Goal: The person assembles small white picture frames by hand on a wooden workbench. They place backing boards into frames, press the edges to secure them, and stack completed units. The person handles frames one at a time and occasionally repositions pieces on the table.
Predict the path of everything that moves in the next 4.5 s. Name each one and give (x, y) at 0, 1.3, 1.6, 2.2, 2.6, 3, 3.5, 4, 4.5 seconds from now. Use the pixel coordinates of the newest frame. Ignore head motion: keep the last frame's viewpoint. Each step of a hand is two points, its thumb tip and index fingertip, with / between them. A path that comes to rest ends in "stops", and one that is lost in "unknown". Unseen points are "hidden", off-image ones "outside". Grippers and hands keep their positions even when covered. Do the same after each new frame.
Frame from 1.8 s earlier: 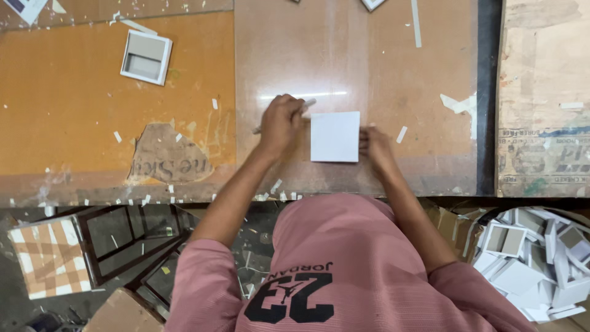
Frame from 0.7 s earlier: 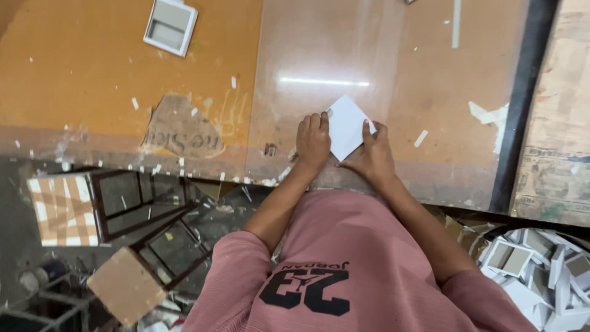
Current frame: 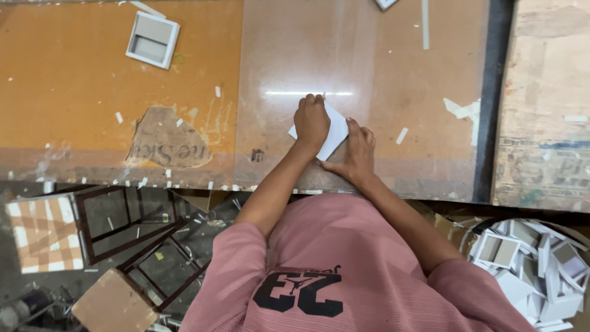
white square box frame: (323, 130) (316, 120) (315, 126) (350, 138) (498, 265) stops
white square box frame: hidden outside outside outside outside outside (334, 84) (344, 142) (340, 139)
flat taped metal strip tool: hidden (305, 144) (301, 153) (291, 170) (290, 175) (295, 175) (282, 163) (297, 171) (303, 171)
left hand: (319, 108)/(318, 101) (330, 148)/(333, 145) (314, 153)/(320, 149) (300, 180)/(310, 171) (301, 179)/(303, 170) (306, 181)/(305, 169) (293, 158)/(289, 151) (315, 167)/(323, 156) (322, 179)/(326, 176)
right hand: (321, 163)/(350, 120) (329, 155)/(341, 100) (328, 160)/(339, 107) (352, 172)/(375, 132) (500, 278)/(571, 316) (358, 90)/(371, 65) (333, 113)/(332, 113) (331, 166)/(328, 161) (329, 156)/(325, 154)

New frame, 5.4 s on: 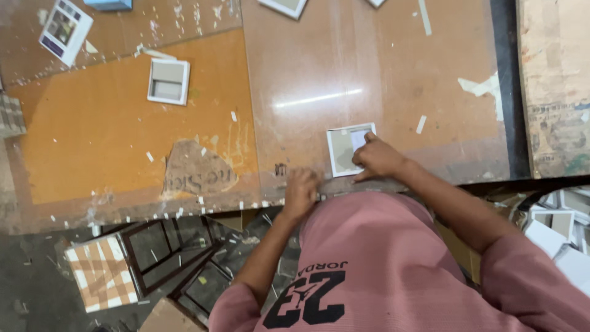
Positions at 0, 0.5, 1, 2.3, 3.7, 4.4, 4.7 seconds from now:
white square box frame: (353, 149) (367, 151) (367, 138) (358, 138) (356, 141) stops
flat taped metal strip tool: (304, 183) (319, 179) (317, 157) (289, 157) stops
left hand: (314, 183)/(325, 174) (336, 165)/(336, 163) (335, 147)/(340, 143) (340, 143)/(337, 138) (336, 140)/(341, 129) (341, 187)/(348, 181) (332, 132)/(336, 136)
right hand: (353, 185)/(363, 168) (350, 145)/(348, 144) (358, 143)/(339, 134) (347, 148)/(343, 129) (347, 150)/(343, 136) (345, 147)/(342, 131) (345, 150)/(341, 138)

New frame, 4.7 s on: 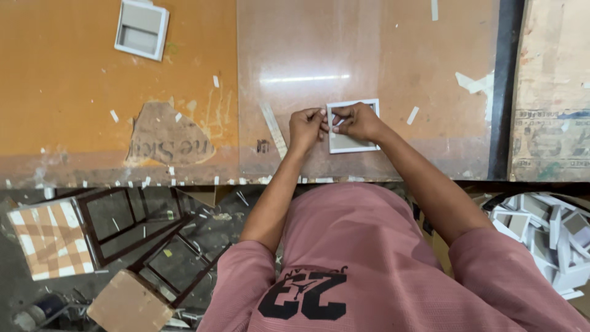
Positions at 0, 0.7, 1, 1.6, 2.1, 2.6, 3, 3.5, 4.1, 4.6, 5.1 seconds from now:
white square box frame: (354, 126) (353, 125) (353, 128) (352, 127) (353, 124) (353, 131) (353, 130) (351, 127) (340, 126) (355, 136) (343, 131)
flat taped metal strip tool: (274, 130) (274, 130) (274, 130) (274, 130) (274, 130) (274, 130) (280, 135) (309, 114) (290, 148) (326, 127) (317, 112)
left hand: (324, 109)/(328, 114) (333, 149)/(333, 156) (330, 162)/(329, 165) (328, 141)/(326, 141) (327, 97)/(327, 101) (327, 135)/(327, 138) (295, 142)/(283, 139) (318, 118)/(324, 104) (294, 151)/(296, 142) (336, 120)/(339, 99) (334, 114)/(344, 93)
right hand: (336, 130)/(332, 116) (336, 130)/(331, 116) (336, 130)/(333, 113) (335, 131)/(332, 113) (334, 133)/(330, 117) (336, 134)/(331, 116) (336, 135)/(331, 118) (334, 130)/(329, 123) (340, 115)/(334, 100) (358, 112)/(341, 116) (349, 126)/(339, 116)

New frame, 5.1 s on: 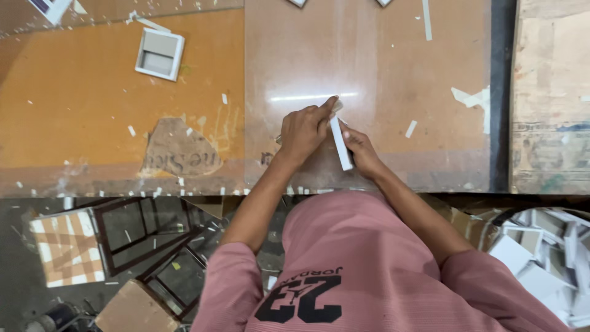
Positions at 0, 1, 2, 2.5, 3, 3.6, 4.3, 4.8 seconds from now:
white square box frame: (341, 143) (355, 143) (334, 153) (336, 156) (336, 125) (332, 122) (341, 138) (346, 142)
flat taped metal strip tool: (311, 123) (324, 160) (310, 139) (320, 196) (289, 175) stops
left hand: (327, 125)/(336, 105) (339, 156)/(345, 142) (329, 128)/(333, 113) (327, 193)/(340, 183) (304, 122)/(306, 126) (315, 138)/(312, 144) (309, 139)/(310, 137) (320, 159)/(319, 158)
right hand: (347, 138)/(337, 128) (348, 170)/(345, 162) (337, 163)/(334, 134) (339, 155)/(336, 123) (327, 143)/(319, 129) (322, 138)/(318, 123) (333, 151)/(332, 147) (327, 156)/(326, 148)

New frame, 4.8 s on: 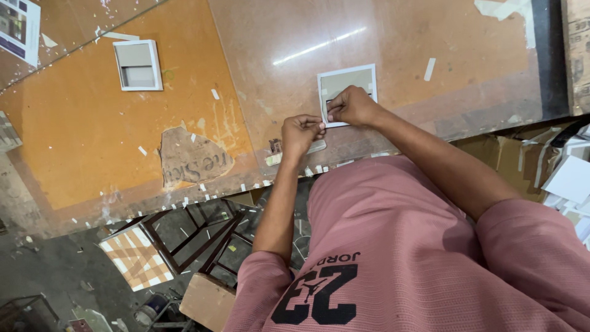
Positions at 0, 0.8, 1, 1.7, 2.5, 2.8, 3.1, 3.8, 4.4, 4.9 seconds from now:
left hand: (324, 123)/(323, 121) (328, 113)/(326, 112) (330, 120)/(326, 109) (324, 116)/(323, 116) (322, 92)/(323, 93) (327, 121)/(326, 124) (321, 115)/(316, 123) (318, 76)/(315, 86) (306, 157)/(310, 145) (297, 176)/(296, 159)
right hand: (330, 118)/(328, 109) (331, 114)/(326, 111) (328, 102)/(325, 108) (327, 105)/(328, 105) (329, 109)/(328, 107) (332, 110)/(328, 106) (332, 111)/(329, 107) (330, 115)/(329, 110) (334, 102)/(333, 100) (372, 119)/(360, 102)

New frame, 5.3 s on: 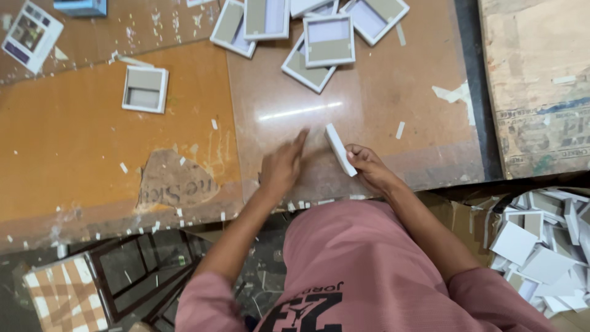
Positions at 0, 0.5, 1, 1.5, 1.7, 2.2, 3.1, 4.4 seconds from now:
flat taped metal strip tool: (286, 161) (301, 162) (325, 203) (325, 157) (327, 162) (312, 147) (309, 148) (292, 154)
left hand: (298, 154)/(305, 131) (313, 155)/(325, 133) (324, 205)/(337, 190) (345, 155)/(337, 125) (349, 157)/(343, 133) (332, 139)/(339, 124) (328, 136)/(331, 121) (310, 139)/(307, 119)
right hand: (347, 152)/(342, 157) (337, 156)/(332, 157) (346, 152)/(342, 150) (345, 182)/(341, 176) (364, 153)/(340, 154) (344, 154)/(336, 153) (338, 189)/(335, 158) (339, 167)/(345, 165)

